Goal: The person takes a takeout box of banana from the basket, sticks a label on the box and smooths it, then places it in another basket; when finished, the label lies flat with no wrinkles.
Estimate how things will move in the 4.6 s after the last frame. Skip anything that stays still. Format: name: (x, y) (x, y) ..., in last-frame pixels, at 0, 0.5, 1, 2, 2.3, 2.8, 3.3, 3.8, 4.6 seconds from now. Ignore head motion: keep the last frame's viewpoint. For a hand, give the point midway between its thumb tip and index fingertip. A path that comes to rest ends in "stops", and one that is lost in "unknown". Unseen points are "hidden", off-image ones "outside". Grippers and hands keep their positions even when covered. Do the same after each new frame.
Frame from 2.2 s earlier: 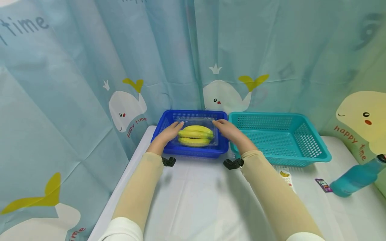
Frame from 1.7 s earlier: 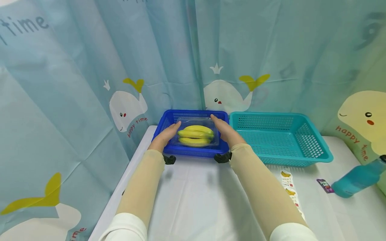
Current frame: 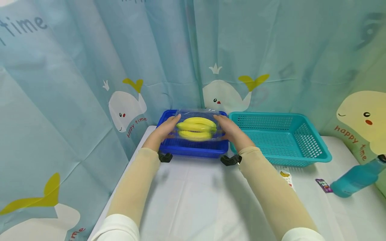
clear plastic box of bananas: (197, 127) (202, 127) (208, 133) (222, 163) (225, 173) (226, 181) stops
left hand: (185, 116) (188, 116) (191, 120) (200, 148) (202, 156) (204, 165) (205, 169) (206, 168) (214, 169)
right hand: (224, 116) (233, 115) (242, 119) (257, 145) (258, 153) (258, 161) (257, 165) (257, 165) (269, 166)

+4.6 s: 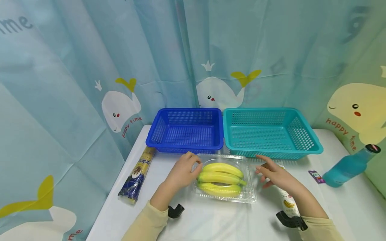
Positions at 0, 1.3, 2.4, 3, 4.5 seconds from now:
left hand: (210, 165) (291, 231) (294, 224) (294, 223) unknown
right hand: (264, 161) (287, 168) (285, 173) stops

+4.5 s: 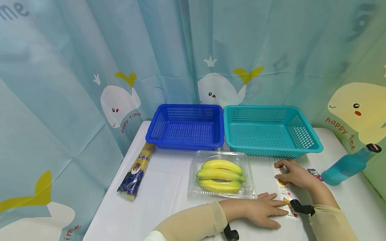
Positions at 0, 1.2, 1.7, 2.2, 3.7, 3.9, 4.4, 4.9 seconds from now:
white banana label sticker: (279, 167) (278, 167) (279, 166) (285, 167) (285, 159) (284, 160) (283, 160) (280, 165)
right hand: (283, 173) (284, 175) (285, 175) (294, 168) (292, 160) (292, 160) (290, 161) (286, 163)

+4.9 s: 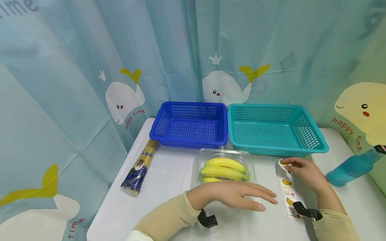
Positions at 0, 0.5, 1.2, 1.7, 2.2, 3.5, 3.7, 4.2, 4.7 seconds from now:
white banana label sticker: (284, 165) (283, 164) (285, 164) (282, 165) (275, 160) (225, 161) stops
left hand: (277, 205) (215, 147) (202, 149) (206, 151) stops
right hand: (291, 163) (289, 163) (291, 161) (286, 163) (279, 158) (230, 159) (229, 160) (229, 162) (227, 162)

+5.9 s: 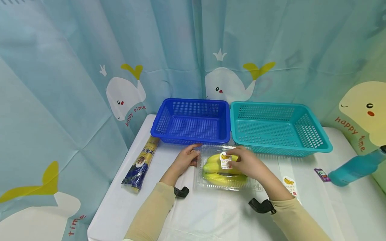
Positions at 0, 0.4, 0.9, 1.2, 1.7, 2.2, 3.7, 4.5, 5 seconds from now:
left hand: (208, 148) (208, 148) (208, 148) (208, 148) (208, 148) (208, 148) (208, 152) (224, 165) (225, 165)
right hand: (235, 159) (238, 163) (238, 164) (238, 164) (238, 161) (235, 164) (244, 158) (242, 166) (241, 165)

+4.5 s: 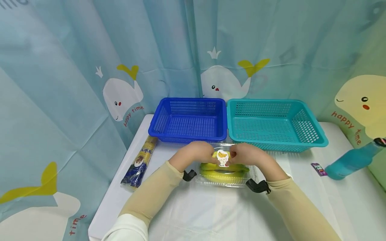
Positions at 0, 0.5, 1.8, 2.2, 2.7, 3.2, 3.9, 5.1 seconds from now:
left hand: (221, 162) (222, 163) (222, 153) (218, 147) (204, 145) (202, 145) (205, 146) (208, 148)
right hand: (238, 162) (237, 162) (236, 154) (242, 150) (261, 149) stops

